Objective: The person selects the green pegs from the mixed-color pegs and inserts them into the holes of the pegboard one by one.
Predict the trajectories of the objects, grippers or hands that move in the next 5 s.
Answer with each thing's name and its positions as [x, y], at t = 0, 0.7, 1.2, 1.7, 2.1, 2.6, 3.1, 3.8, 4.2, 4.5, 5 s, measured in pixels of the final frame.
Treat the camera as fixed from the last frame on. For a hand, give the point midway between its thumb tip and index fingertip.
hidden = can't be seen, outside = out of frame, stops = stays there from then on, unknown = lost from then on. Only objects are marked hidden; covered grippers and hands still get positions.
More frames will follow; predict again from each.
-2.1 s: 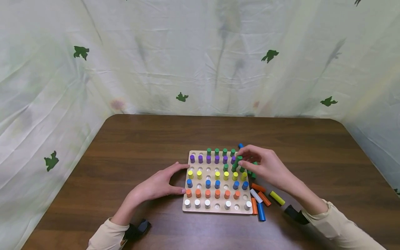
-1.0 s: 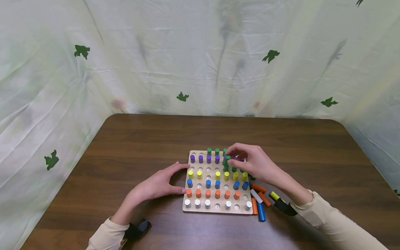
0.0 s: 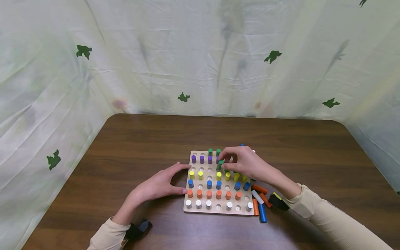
right hand: [214, 165] [213, 167] [212, 166] [214, 166] [220, 163] [235, 161] [248, 165] [250, 171] [249, 173] [249, 175] [249, 176]

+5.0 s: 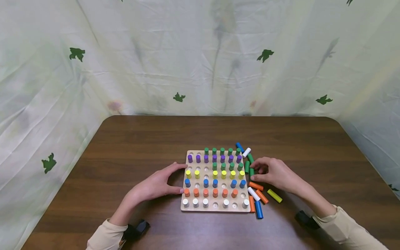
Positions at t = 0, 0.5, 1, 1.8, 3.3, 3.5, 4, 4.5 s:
green peg: [252, 173] [252, 173] [253, 171] [250, 164] [226, 159] [222, 160] [216, 159] [210, 160]
right hand: [245, 174] [245, 174] [246, 173] [243, 165] [220, 160] [217, 159] [210, 159] [204, 159]

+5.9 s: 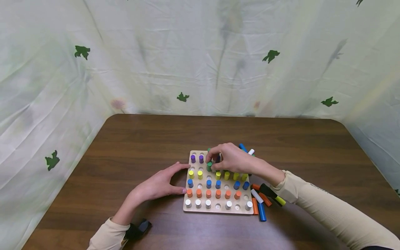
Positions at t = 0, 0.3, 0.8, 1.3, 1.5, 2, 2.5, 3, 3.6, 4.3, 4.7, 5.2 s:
right hand: [203, 166] [204, 166] [208, 163] [220, 162] [223, 162] [236, 158] [246, 160] [248, 160] [247, 160] [248, 160] [248, 156] [245, 153]

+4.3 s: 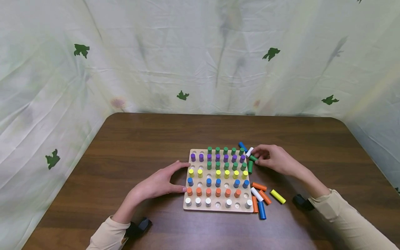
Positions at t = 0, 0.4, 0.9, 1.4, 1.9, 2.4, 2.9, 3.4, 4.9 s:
green peg: [253, 158] [253, 156] [252, 152] [248, 152] [242, 154] [233, 156] [224, 157] [217, 159] [202, 160]
right hand: [248, 158] [248, 155] [245, 151] [240, 152] [234, 155] [226, 157] [217, 158] [211, 159] [197, 160]

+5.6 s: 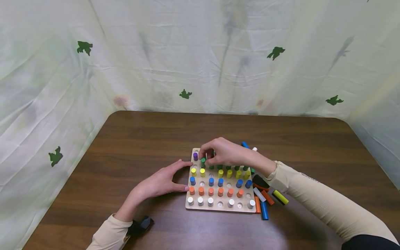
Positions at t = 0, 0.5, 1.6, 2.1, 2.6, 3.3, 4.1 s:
right hand: [197, 163] [197, 163] [197, 164] [199, 161] [209, 157] [237, 156] [249, 165]

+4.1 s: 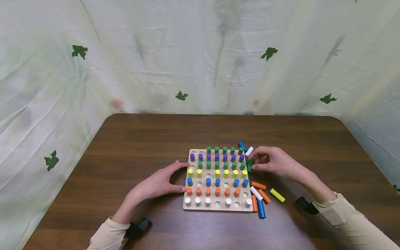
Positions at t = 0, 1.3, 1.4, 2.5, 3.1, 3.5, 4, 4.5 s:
green peg: [249, 167] [249, 165] [249, 165] [249, 164] [250, 161] [248, 159] [244, 155] [233, 152]
right hand: [245, 165] [243, 166] [243, 166] [244, 163] [244, 160] [243, 158] [238, 154] [227, 151]

